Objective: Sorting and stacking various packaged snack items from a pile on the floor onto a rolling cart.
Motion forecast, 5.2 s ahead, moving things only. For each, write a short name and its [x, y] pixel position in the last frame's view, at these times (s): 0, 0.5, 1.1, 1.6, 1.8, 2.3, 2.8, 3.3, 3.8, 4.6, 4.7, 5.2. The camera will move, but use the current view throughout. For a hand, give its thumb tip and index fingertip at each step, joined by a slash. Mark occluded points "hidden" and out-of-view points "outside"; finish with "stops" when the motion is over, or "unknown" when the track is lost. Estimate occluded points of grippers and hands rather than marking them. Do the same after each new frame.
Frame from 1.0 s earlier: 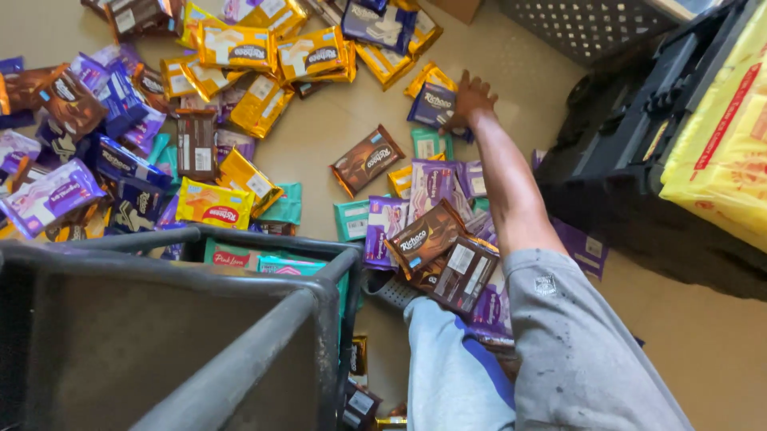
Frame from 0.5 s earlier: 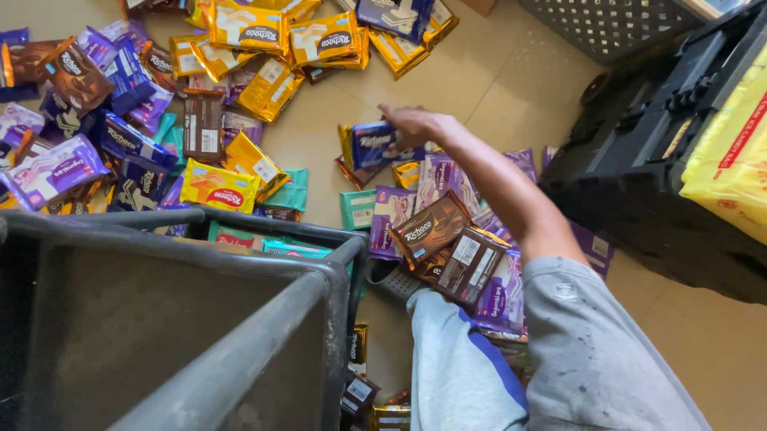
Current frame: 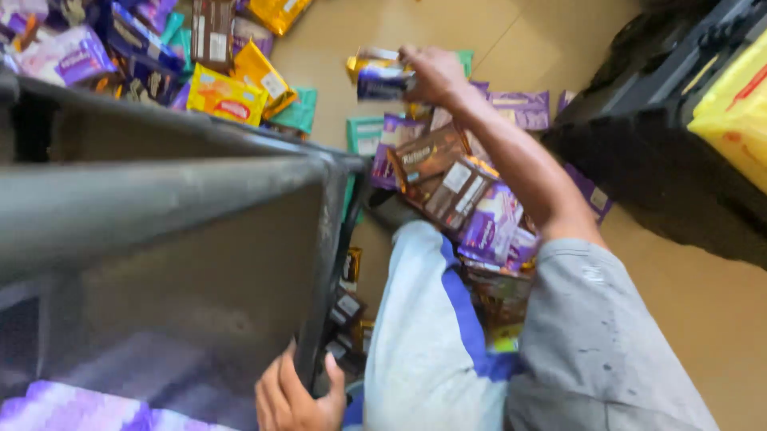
blue and yellow wafer packets: [382, 75] [540, 186] stops
light purple wafer packet: [491, 224] [491, 224] [491, 224] [491, 224] [480, 224] [493, 226] [523, 261] outside outside outside outside outside
left hand: [324, 352]/[291, 346] [296, 422]/[279, 406] outside outside outside outside outside outside outside outside outside outside
right hand: [408, 97]/[408, 57] [527, 207]/[545, 192] [516, 260]/[514, 260] [499, 205]/[507, 197] [483, 192]/[492, 187] [507, 191]/[509, 186] [554, 201]/[539, 196] outside/[346, 374] outside outside outside outside

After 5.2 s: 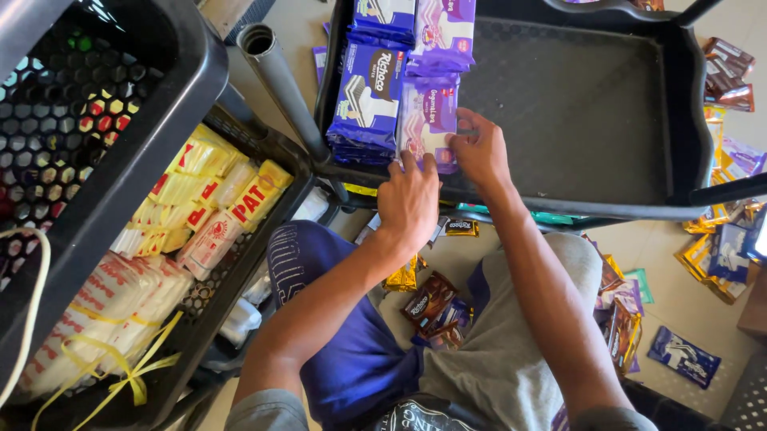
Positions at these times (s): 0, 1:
left hand: [436, 182]/[422, 157] [459, 198]/[430, 163]
right hand: [450, 137]/[456, 111] [650, 152]/[638, 129]

